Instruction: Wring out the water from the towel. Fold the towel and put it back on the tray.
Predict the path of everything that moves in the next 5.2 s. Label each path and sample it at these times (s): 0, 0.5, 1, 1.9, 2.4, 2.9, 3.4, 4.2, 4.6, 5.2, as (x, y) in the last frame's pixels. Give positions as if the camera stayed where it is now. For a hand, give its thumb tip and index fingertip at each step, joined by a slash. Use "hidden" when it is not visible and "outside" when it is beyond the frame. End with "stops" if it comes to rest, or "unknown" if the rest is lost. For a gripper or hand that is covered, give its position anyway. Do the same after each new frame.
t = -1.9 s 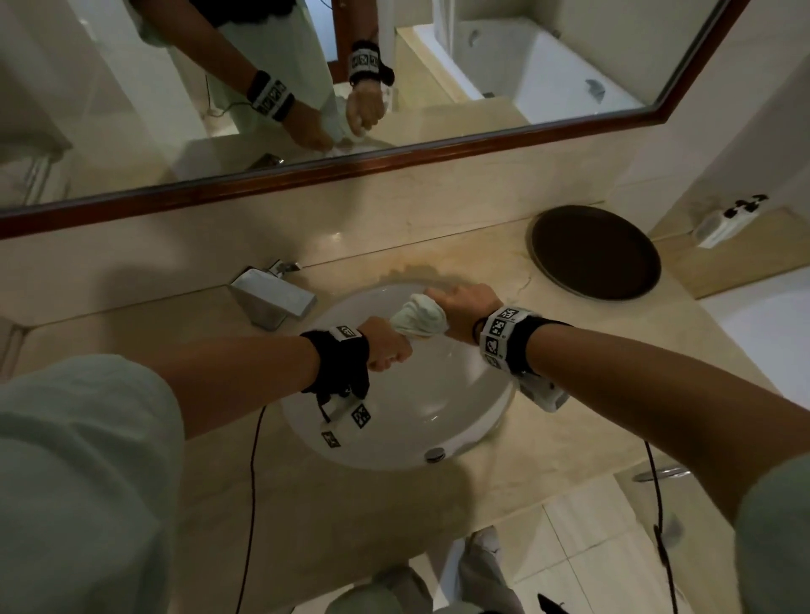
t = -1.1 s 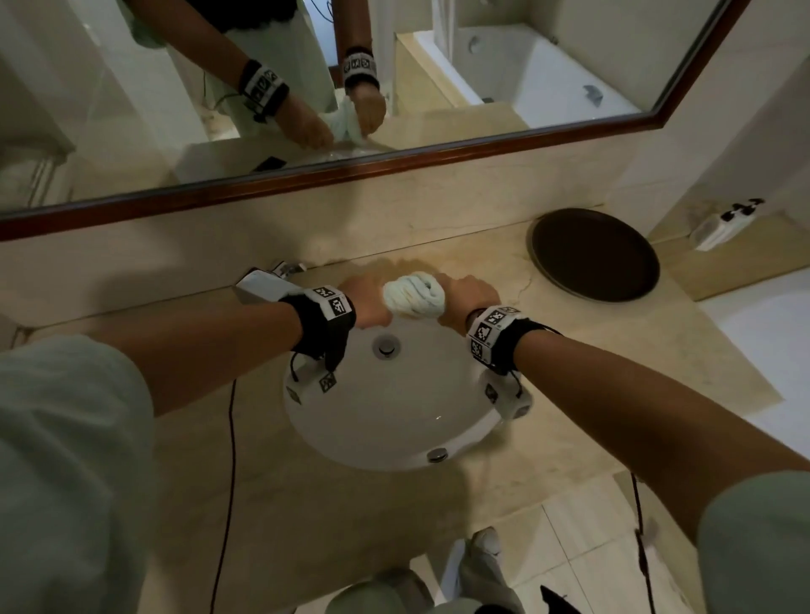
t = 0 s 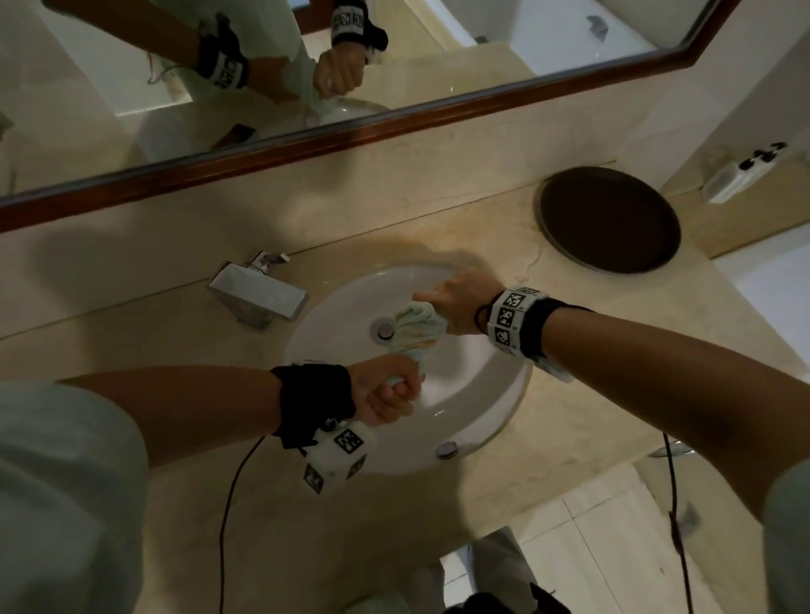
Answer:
pale green towel with blue trim: (416, 329) (413, 327) (425, 308) (478, 269) (493, 282) (526, 227) (610, 198) (613, 182) (649, 148) (623, 243)
left hand: (420, 390)/(400, 376) (419, 388)/(398, 373) (425, 305)/(428, 309) (461, 240)/(456, 257) (495, 210)/(459, 227) (488, 194)/(460, 176) (534, 206)/(568, 218) outside outside (602, 55)/(555, 106)
right hand: (429, 313)/(416, 292) (428, 314)/(429, 304) (441, 337)/(447, 295) (492, 267)/(512, 221) (518, 236)/(524, 243) (641, 36)/(641, 55) outside (763, 42)/(749, 37) (673, 152)/(621, 219) outside/(746, 46)

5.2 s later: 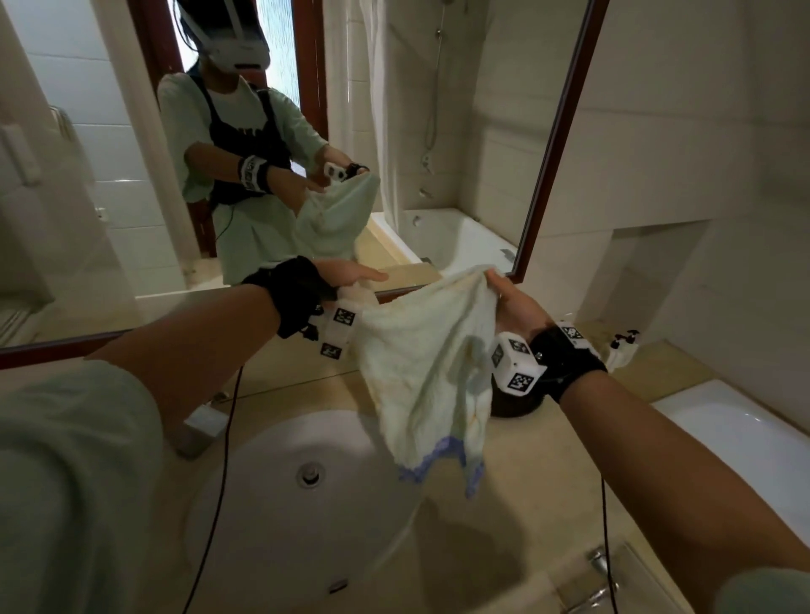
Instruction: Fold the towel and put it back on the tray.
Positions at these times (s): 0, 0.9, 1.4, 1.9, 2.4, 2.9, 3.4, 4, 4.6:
pale green towel with blue trim: (428, 373) (448, 346) (435, 331) (434, 362) (462, 342) (516, 364) (530, 350) (523, 403) (565, 378)
left hand: (390, 279)/(377, 300) (379, 273)/(380, 284) (362, 243)/(354, 243) (372, 271)/(359, 270) (382, 275)/(379, 280) (429, 289)/(424, 283) (448, 281)/(429, 272) (449, 303)/(430, 305) (488, 338)/(478, 334)
right hand: (487, 269)/(470, 277) (534, 244)/(531, 254) (510, 278)/(532, 288) (513, 297)/(519, 303) (542, 300)/(546, 288) (600, 308)/(595, 290) (635, 295)/(636, 302) (642, 334)/(643, 338) (664, 352)/(663, 358)

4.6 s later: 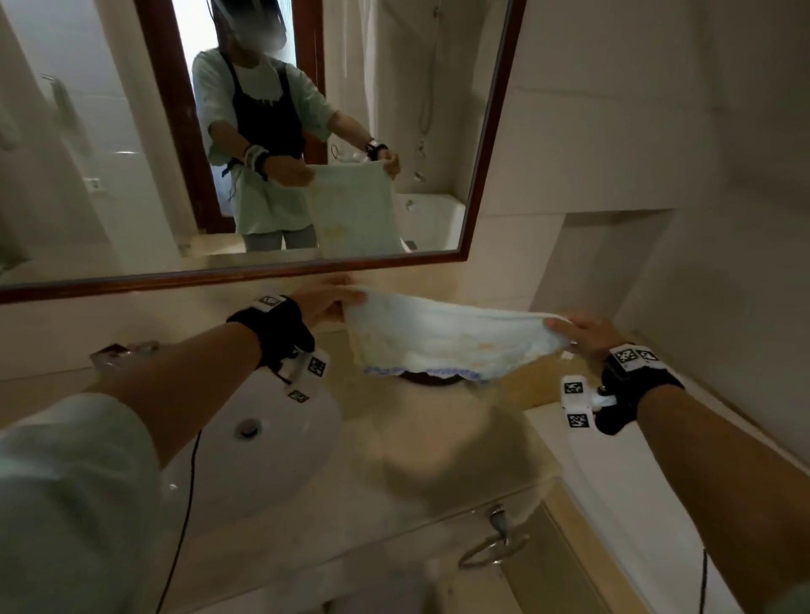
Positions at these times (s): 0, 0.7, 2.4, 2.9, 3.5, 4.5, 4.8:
pale green towel with blue trim: (443, 339) (437, 457) hidden (422, 444) (387, 433) (395, 434) (403, 403)
left hand: (369, 297)/(356, 292) (356, 432)/(358, 432) unknown
right hand: (542, 320)/(548, 328) (520, 461)/(530, 461) unknown

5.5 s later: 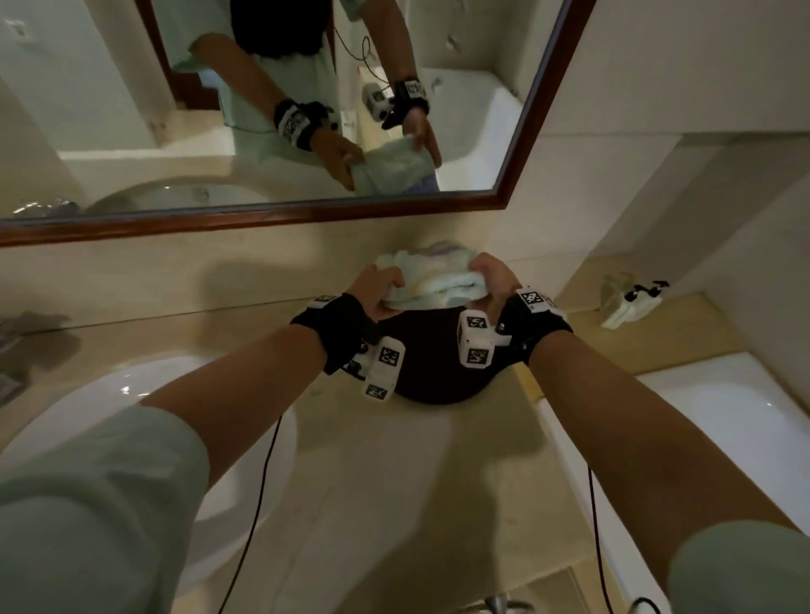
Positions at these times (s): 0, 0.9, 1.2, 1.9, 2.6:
pale green towel with blue trim: (433, 279) (433, 337) stops
left hand: (411, 284)/(406, 278) (420, 359)/(380, 346) (415, 347)/(382, 318) (414, 347)/(396, 325) (408, 366)/(407, 329)
right hand: (461, 267)/(453, 272) (468, 348)/(476, 355) (458, 344)/(460, 319) (469, 345)/(459, 320) (461, 362)/(456, 325)

